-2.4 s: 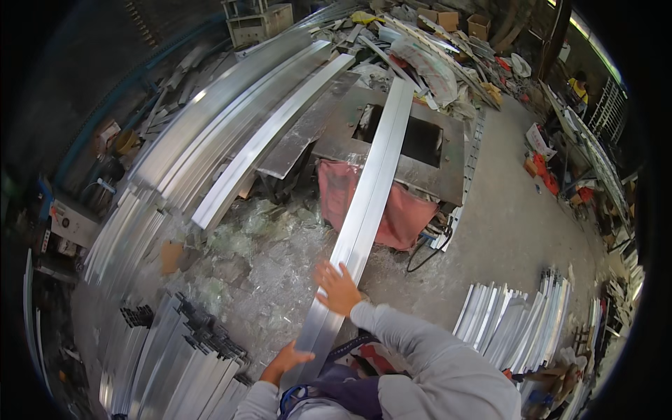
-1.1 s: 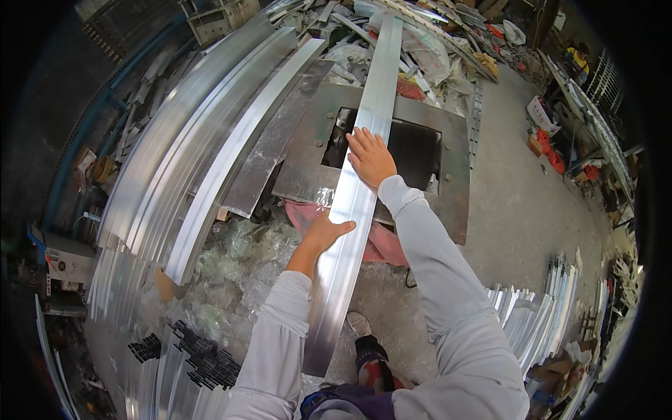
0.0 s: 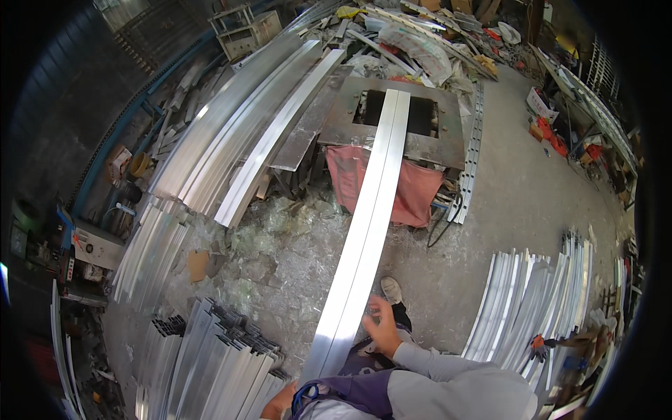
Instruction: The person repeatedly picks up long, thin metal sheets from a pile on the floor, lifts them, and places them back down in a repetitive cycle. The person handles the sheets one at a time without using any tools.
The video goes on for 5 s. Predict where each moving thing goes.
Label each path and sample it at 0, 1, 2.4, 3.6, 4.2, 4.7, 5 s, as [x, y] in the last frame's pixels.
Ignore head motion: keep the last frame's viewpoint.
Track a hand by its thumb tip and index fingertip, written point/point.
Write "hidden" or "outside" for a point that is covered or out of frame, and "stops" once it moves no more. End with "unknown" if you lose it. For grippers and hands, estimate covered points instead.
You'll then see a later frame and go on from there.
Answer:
pair of long aluminium profiles: [365, 239] [390, 152] [144, 251] [386, 154] [375, 226] [379, 215] [385, 159]
left hand: [314, 393]/[309, 384] [388, 200]/[380, 188] [271, 365]/[252, 342] [379, 210]/[369, 215] [315, 351]/[324, 360] [320, 341]/[327, 348] [372, 220]/[356, 227]
right hand: [360, 321]/[368, 298] [384, 147]/[396, 152] [275, 297]/[270, 248] [394, 161]/[375, 150] [350, 311]/[339, 308] [346, 296]/[341, 295] [380, 164]/[374, 161]

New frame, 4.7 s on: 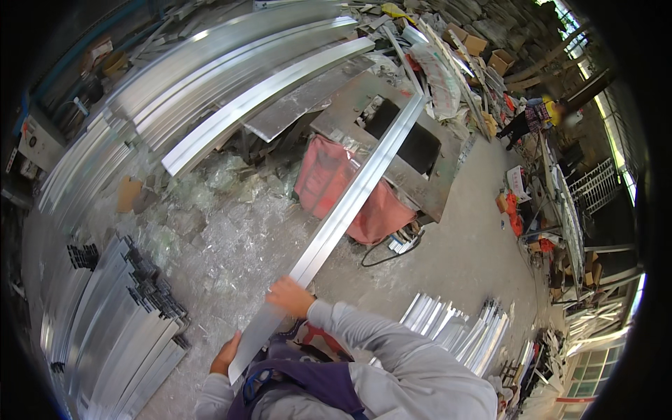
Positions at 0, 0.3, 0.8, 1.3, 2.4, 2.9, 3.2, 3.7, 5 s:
pair of long aluminium profiles: [336, 226] [368, 174] [361, 177] [319, 243] [353, 177] [312, 235] [335, 191] [361, 163] [361, 178]
left hand: [236, 334]/[239, 339] [329, 232]/[307, 229] [312, 242]/[295, 238] [213, 365]/[214, 373] [291, 269]/[272, 264] [224, 379]/[214, 377] [266, 307]/[251, 301] [329, 214]/[303, 214] [311, 259]/[300, 253]
right hand: [277, 301]/[272, 297] [360, 177]/[356, 171] [348, 186]/[345, 180] [245, 343]/[243, 338] [327, 204]/[323, 200] [247, 340]/[244, 336] [303, 245]/[295, 243] [362, 157]/[358, 152] [360, 174]/[354, 169]

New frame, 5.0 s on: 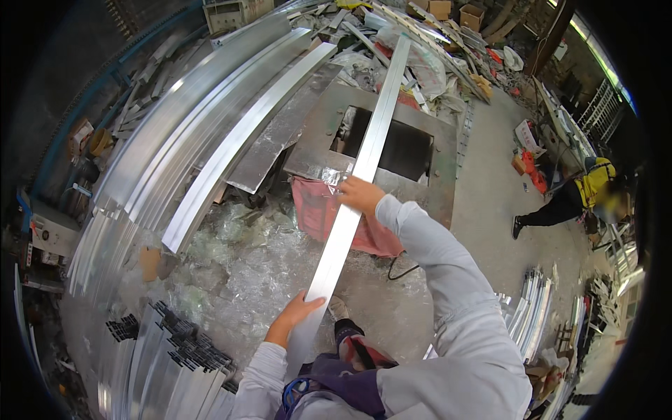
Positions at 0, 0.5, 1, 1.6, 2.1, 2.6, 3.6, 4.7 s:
pair of long aluminium profiles: [352, 206] [351, 230] [327, 289] [354, 197] [345, 233] [335, 284] [346, 223] [341, 187]
left hand: [322, 301]/[314, 294] [298, 338]/[299, 336] outside [330, 269]/[314, 271] [281, 338]/[285, 340] [260, 417]/outside [306, 328]/[292, 321] [325, 246]/[306, 252]
right hand: [350, 202]/[341, 199] [337, 255]/[331, 254] [282, 392]/[277, 389] [358, 175]/[355, 173] [326, 265]/[322, 260] [289, 389]/[283, 385] [329, 254]/[324, 253] [344, 172]/[340, 167]

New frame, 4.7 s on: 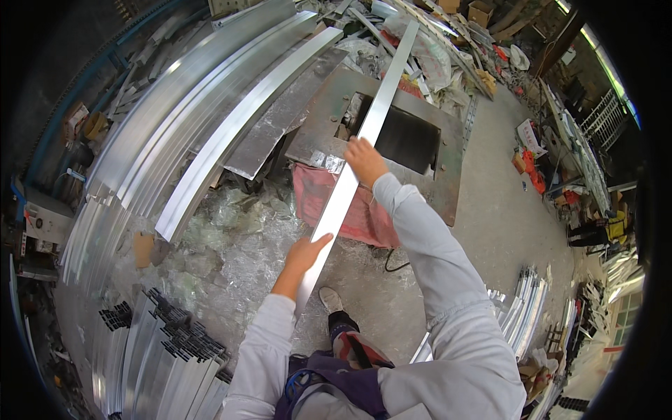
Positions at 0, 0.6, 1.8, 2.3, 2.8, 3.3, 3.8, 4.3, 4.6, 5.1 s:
pair of long aluminium profiles: [350, 176] [333, 227] [356, 193] [343, 239] [354, 228] [364, 210] [336, 251] [342, 243] [353, 192] [357, 183]
left hand: [330, 238]/[309, 242] [287, 342]/[278, 337] [335, 265]/[324, 253] [273, 331]/[293, 341] [309, 325]/[300, 313] [332, 299]/[325, 281] [287, 378]/[279, 360] [284, 380]/[274, 364] [330, 274]/[316, 258] [327, 255]/[319, 241]
right hand: [353, 161]/[349, 155] [312, 279]/[302, 270] [364, 161]/[356, 175] [333, 299]/[307, 297] [341, 284]/[328, 278] [364, 239]/[368, 233] [307, 277]/[313, 252] [307, 285]/[310, 261] [344, 173]/[348, 152] [344, 156]/[348, 134]

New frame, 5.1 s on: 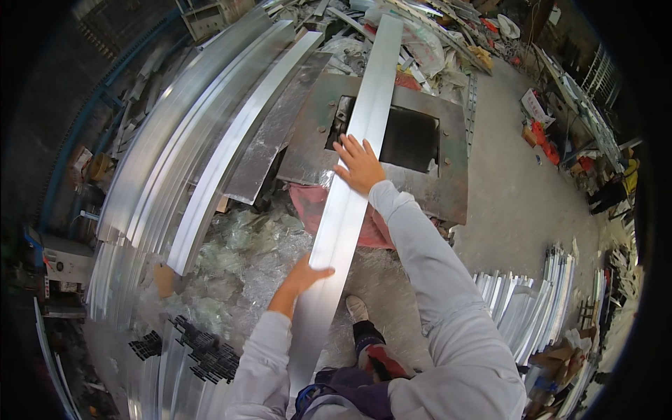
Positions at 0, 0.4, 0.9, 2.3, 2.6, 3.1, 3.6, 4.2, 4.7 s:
pair of long aluminium profiles: [350, 194] [338, 266] [343, 263] [330, 306] [326, 313] [265, 259] [219, 216] [220, 154] [240, 139]
left hand: [330, 274]/[322, 260] [307, 398]/[297, 383] [304, 402]/[294, 390] outside/[283, 413] outside/[268, 414] [249, 394]/[237, 380] [201, 396]/[185, 387] [167, 309]/[159, 295] [191, 263]/[171, 237]
right hand: [331, 168]/[332, 144] [304, 323]/[301, 302] [305, 339]/[299, 319] [295, 372]/[288, 357] [319, 364]/[327, 345] [256, 315]/[260, 302] [226, 232]/[232, 228] [236, 146]/[243, 146] [263, 121]/[275, 122]

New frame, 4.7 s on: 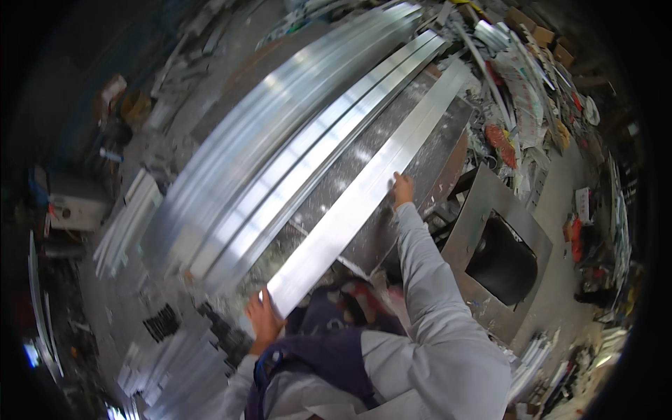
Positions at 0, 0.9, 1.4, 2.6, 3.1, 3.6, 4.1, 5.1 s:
pair of long aluminium profiles: [370, 189] [332, 240] [328, 239] [367, 195] stops
long aluminium profile: [310, 168] [310, 168] [310, 168] [307, 178] [354, 193] [433, 237] [450, 316] [450, 356]
left hand: [283, 316]/[263, 287] [249, 312]/[267, 308] [245, 305]/[260, 307] [241, 292]/[228, 277] [272, 334]/[255, 319] [297, 361]/[298, 344] [337, 403]/[336, 382] outside/[387, 407]
right hand: [395, 171]/[401, 172] [338, 251]/[304, 241] [329, 266]/[297, 245] [339, 231]/[339, 225] [358, 173]/[354, 175] [420, 272]/[395, 251] [441, 328]/[430, 311] [451, 353]/[454, 343]

